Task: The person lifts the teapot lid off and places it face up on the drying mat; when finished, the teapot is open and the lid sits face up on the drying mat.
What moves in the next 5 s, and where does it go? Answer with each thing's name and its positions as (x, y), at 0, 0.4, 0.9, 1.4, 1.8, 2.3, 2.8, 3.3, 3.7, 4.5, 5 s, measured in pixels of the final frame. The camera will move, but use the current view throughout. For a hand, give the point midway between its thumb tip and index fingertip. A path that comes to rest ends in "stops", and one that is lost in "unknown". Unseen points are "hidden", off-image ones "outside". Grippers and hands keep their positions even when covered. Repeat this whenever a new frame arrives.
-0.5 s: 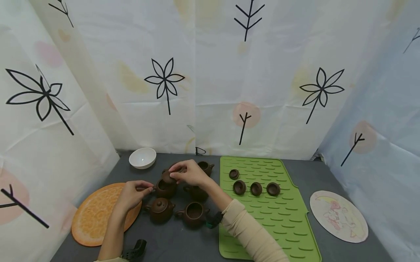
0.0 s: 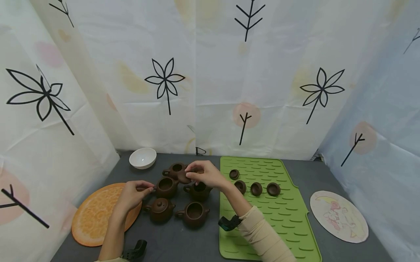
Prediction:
brown clay teapot lid: (184, 176) (201, 173) (227, 165) (250, 164) (255, 170) (251, 173) stops
left hand: (151, 190) (152, 190) (151, 190) (151, 190) (151, 190) (151, 190) (151, 190) (151, 190) (149, 191) (148, 205) (147, 207)
right hand: (185, 175) (203, 168) (228, 162) (250, 162) (255, 167) (251, 170) (248, 171) (250, 170) (254, 169) (234, 166) (209, 173)

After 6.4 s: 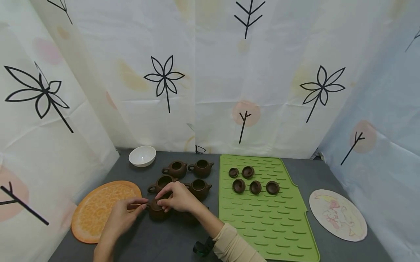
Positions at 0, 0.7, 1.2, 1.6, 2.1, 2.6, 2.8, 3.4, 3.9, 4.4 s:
brown clay teapot lid: (157, 205) (165, 200) (190, 190) (221, 171) (245, 163) (267, 162) (271, 165) (267, 174) stops
right hand: (154, 203) (162, 201) (189, 188) (220, 167) (243, 163) (266, 160) (270, 164) (266, 173) stops

